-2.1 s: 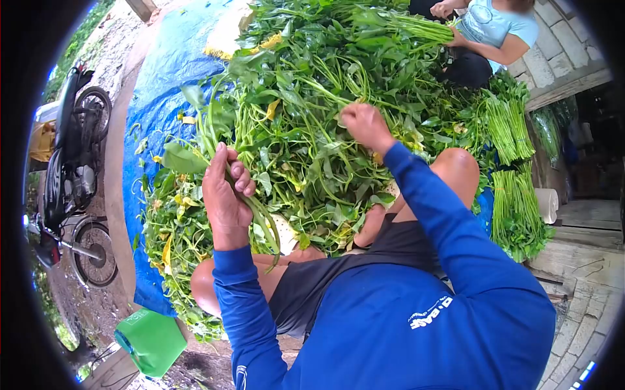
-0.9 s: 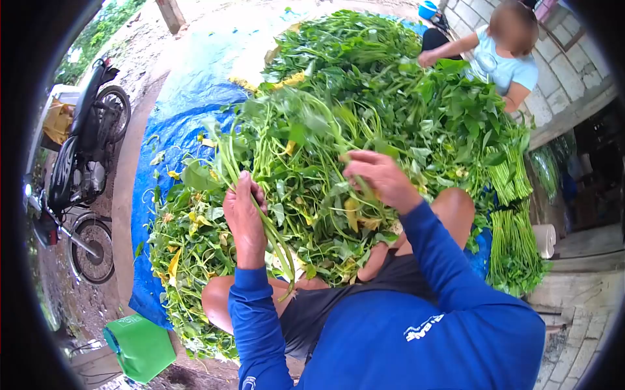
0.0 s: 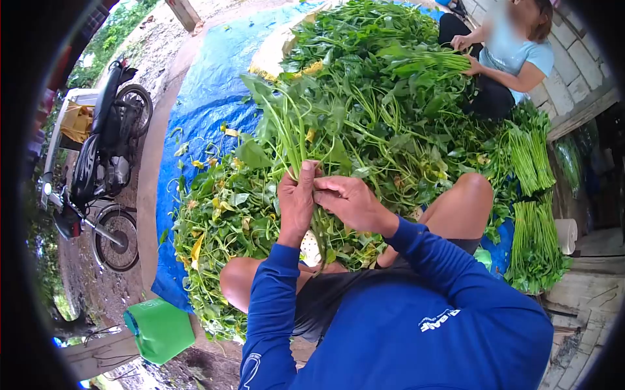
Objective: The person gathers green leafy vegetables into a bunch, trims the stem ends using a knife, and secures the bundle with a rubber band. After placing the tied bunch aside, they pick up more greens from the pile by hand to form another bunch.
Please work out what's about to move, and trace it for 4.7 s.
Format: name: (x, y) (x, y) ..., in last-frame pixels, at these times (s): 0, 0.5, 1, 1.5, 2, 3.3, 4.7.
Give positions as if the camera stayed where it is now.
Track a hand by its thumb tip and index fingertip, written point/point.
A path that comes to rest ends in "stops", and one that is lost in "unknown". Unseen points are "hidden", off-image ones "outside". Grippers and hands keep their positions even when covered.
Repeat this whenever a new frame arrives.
bunch of water spinach: (293, 156) (295, 154) (254, 162) (251, 159) (269, 162) (260, 157) (252, 157)
yellow leaf: hidden hidden hidden hidden hidden (311, 114) (340, 236)
left hand: (306, 162)/(318, 168) (309, 163)/(318, 170) (261, 152)/(270, 167) (256, 149)/(266, 164) (279, 156)/(286, 172) (269, 153)/(278, 169) (267, 155)/(274, 173)
right hand: (320, 199)/(312, 184) (324, 177)/(324, 166) (361, 166)/(365, 165) (344, 228)/(341, 231) (338, 244)/(346, 242) (294, 185)/(294, 181) (365, 128)/(369, 124)

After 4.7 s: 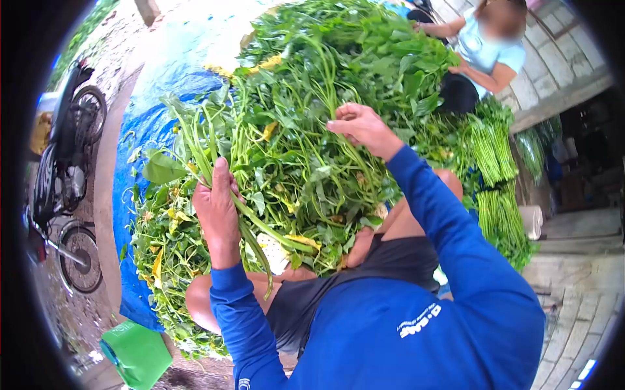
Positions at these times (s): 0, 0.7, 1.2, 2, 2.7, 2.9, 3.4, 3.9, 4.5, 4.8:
bunch of water spinach: (207, 166) (265, 166) (207, 174) (210, 177) (267, 163) (263, 170) (253, 169) (229, 162) (197, 174) (202, 177)
left hand: (224, 162)/(232, 182) (275, 173)/(287, 180) (222, 163)/(229, 175) (227, 165)/(233, 177) (285, 174)/(290, 180) (284, 177)/(288, 179) (267, 168)/(274, 175) (235, 164)/(250, 172) (212, 163)/(220, 166) (220, 167)/(229, 169)
right hand: (330, 126)/(334, 123) (287, 186)/(284, 181) (338, 159)/(335, 158) (341, 184)/(338, 176) (301, 212)/(296, 197) (294, 213)/(292, 208) (298, 185)/(295, 183) (312, 211)/(303, 203) (303, 214)/(306, 205) (270, 199)/(271, 199)

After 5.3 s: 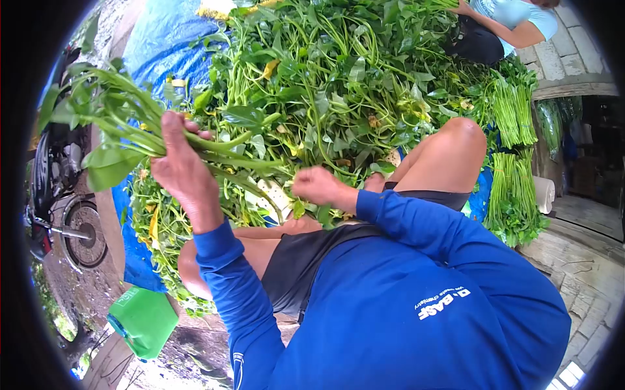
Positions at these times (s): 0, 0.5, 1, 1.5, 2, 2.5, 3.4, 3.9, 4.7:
bunch of water spinach: (151, 132) (163, 125) (179, 120) (219, 103) (265, 98) (291, 96) (327, 115) (366, 115) (273, 102)
water spinach stalk: hidden (314, 115) (328, 92) (324, 84) (300, 90) hidden hidden hidden hidden
left hand: (169, 114)/(182, 116) (181, 109)/(190, 114) (210, 111)/(215, 116) (261, 109)/(262, 116) (299, 118)/(298, 117) (317, 129)/(315, 128) (335, 166)/(331, 153) (349, 184)/(342, 152) (295, 112)/(292, 126)
right hand: (294, 193)/(295, 192) (316, 131)/(323, 132) (345, 113)/(339, 109) (343, 115)/(333, 111) (305, 108)/(302, 106) (376, 57)/(370, 35) (477, 26)/(479, 17) (350, 138)/(348, 130) (299, 66)/(276, 49)

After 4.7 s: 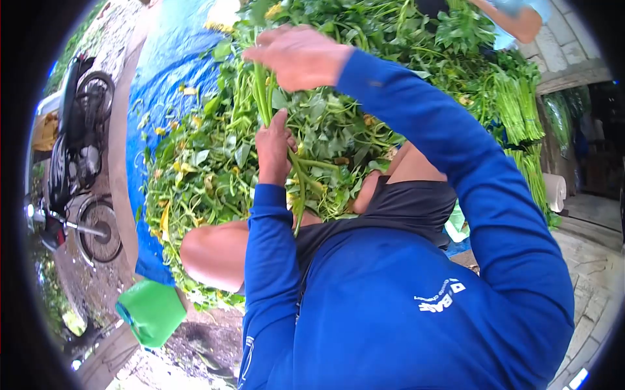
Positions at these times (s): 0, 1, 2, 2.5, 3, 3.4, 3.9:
bunch of water spinach: (264, 102) (239, 118) (221, 116) (225, 115) (232, 116) (241, 119) (249, 125)
water spinach stalk: hidden hidden (360, 85) (343, 76) (366, 57) (364, 76) (343, 89)
left hand: (283, 110)/(282, 124) (247, 116)/(253, 137) (230, 114)/(239, 133) (239, 111)/(246, 129) (247, 112)/(254, 131) (258, 117)/(263, 131) (265, 121)/(270, 135)
right hand: (279, 69)/(259, 56) (324, 201)/(322, 201) (369, 96)/(369, 96) (351, 86)/(354, 89) (396, 66)/(390, 67) (391, 95)/(384, 95) (359, 124)/(361, 128)

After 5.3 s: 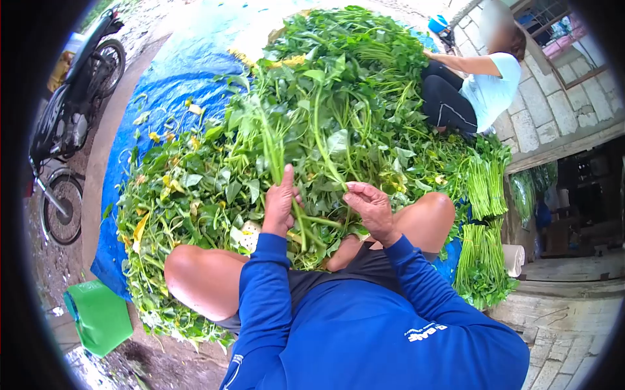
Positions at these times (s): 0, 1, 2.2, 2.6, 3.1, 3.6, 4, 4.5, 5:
bunch of water spinach: (273, 161) (259, 158) (277, 163) (287, 161) (290, 168) (266, 162) (289, 163) (285, 166) (275, 165)
water spinach stalk: hidden (348, 154) (359, 157) (311, 193) (320, 202) hidden hidden hidden hidden
left hand: (289, 166)/(293, 181) (279, 161)/(277, 174) (297, 171)/(293, 178) (301, 172)/(303, 178) (307, 173)/(307, 177) (280, 166)/(281, 171) (304, 173)/(305, 179) (298, 174)/(295, 175) (289, 172)/(289, 178)
right hand: (347, 197)/(345, 186) (351, 178)/(350, 176) (369, 181)/(364, 177) (319, 205)/(313, 208) (325, 214)/(323, 218) (346, 245)/(347, 243) (326, 191)/(326, 188) (306, 206)/(309, 201) (343, 224)/(340, 211)

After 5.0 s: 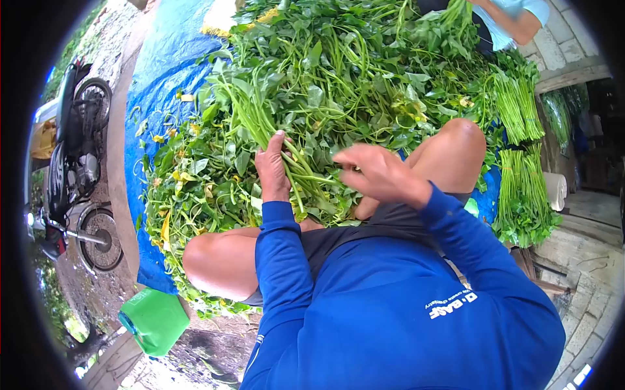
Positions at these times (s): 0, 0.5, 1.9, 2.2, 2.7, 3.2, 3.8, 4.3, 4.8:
bunch of water spinach: (262, 129) (278, 127) (233, 141) (233, 137) (246, 131) (253, 131) (263, 123) (280, 141) (286, 143)
water spinach stalk: hidden hidden (314, 92) (332, 63) (329, 74) (319, 64) (330, 56) hidden hidden
left hand: (279, 131)/(282, 137) (296, 131)/(297, 137) (248, 133)/(249, 142) (251, 129)/(253, 139) (268, 130)/(267, 135) (277, 128)/(273, 132) (286, 122)/(284, 127) (290, 142)/(307, 145) (306, 144)/(314, 155)
right hand: (346, 176)/(341, 162) (317, 149)/(316, 145) (337, 95)/(338, 97) (364, 87)/(360, 84) (346, 101)/(340, 95) (335, 94)/(336, 80) (355, 76)/(351, 71) (300, 147)/(302, 142) (302, 145)/(301, 144)

